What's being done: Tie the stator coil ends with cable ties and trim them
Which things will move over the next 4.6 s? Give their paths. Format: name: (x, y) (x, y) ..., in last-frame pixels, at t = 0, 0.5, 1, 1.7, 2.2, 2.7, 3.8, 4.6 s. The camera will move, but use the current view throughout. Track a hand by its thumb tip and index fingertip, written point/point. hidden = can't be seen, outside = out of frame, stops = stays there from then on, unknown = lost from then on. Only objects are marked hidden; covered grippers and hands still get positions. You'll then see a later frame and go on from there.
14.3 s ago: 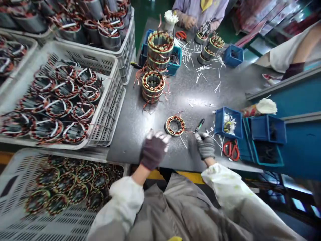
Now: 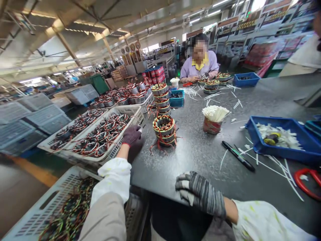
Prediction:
copper-wound stator ring: (164, 125) (164, 125) (164, 125) (179, 149) (199, 170) (199, 173) (191, 166) (202, 177)
cup of white ties: (214, 119) (214, 119) (214, 119) (214, 119) (214, 119) (214, 119) (216, 118) (225, 141)
left hand: (141, 132)/(141, 133) (213, 185)/(219, 174) unknown
right hand: (182, 190)/(176, 186) outside/(285, 158) outside (232, 161)/(232, 159) (217, 183)/(207, 175) (249, 158)/(239, 159) (214, 123)/(217, 120) (238, 138)/(233, 138)

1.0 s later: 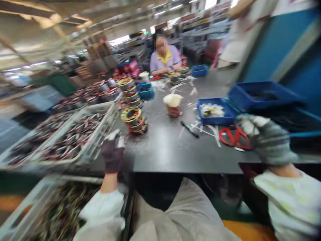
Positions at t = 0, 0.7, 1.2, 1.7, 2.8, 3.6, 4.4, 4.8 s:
copper-wound stator ring: (131, 116) (142, 134) (156, 146) (156, 148) (151, 145) (157, 149) (154, 146) (156, 146)
cup of white ties: (173, 105) (173, 105) (173, 105) (173, 105) (170, 106) (173, 121) stops
thin white tie: hidden hidden hidden hidden hidden hidden (181, 122) (168, 160)
right hand: (235, 124)/(230, 121) (181, 135)/(183, 134) (169, 152)/(164, 148) (187, 130)/(185, 132) (169, 111)/(172, 108) (176, 117)/(177, 118) (184, 120)/(186, 118) (181, 179)/(176, 180)

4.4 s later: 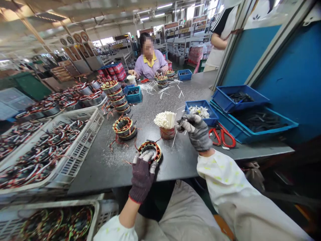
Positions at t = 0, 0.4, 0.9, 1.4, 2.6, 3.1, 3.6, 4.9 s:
copper-wound stator ring: (149, 153) (151, 153) (151, 153) (151, 153) (152, 153) (153, 155) (159, 157) (150, 154)
thin white tie: (177, 125) (165, 168) (161, 164) (161, 160) (167, 157) (162, 163) hidden (164, 133)
left hand: (153, 161)/(154, 154) (155, 164)/(156, 158) (153, 159)/(151, 149) (156, 160)/(158, 155) (162, 163)/(162, 159) (158, 166)/(160, 161) (166, 172)/(168, 167) (155, 164)/(157, 156)
right hand: (180, 123)/(182, 121) (180, 189)/(174, 191) (167, 164)/(162, 166) (159, 162)/(165, 164) (166, 155)/(167, 165) (163, 161)/(163, 164) (169, 157)/(166, 158) (174, 120)/(177, 121)

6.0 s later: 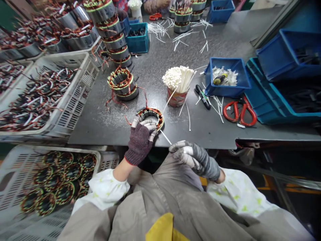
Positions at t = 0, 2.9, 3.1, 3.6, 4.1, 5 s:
copper-wound stator ring: (150, 120) (156, 124) (158, 128) (156, 127) (155, 119) (156, 121)
thin white tie: (170, 100) (186, 104) (188, 116) (186, 131) (184, 112) (184, 107)
thin white tie: (166, 138) hidden hidden (178, 106) (171, 98) (161, 84)
thin white tie: (189, 117) (189, 117) (189, 117) (189, 117) (189, 117) (168, 142)
left hand: (154, 131)/(156, 127) (159, 142)/(166, 136) (149, 141)/(160, 135) (151, 142)/(158, 137) (153, 136)/(161, 127) (157, 133)/(160, 127)
right hand: (181, 154)/(173, 158) (162, 131)/(161, 126) (168, 134)/(161, 124) (183, 126)/(176, 114) (196, 153)/(188, 148) (178, 161)/(178, 163)

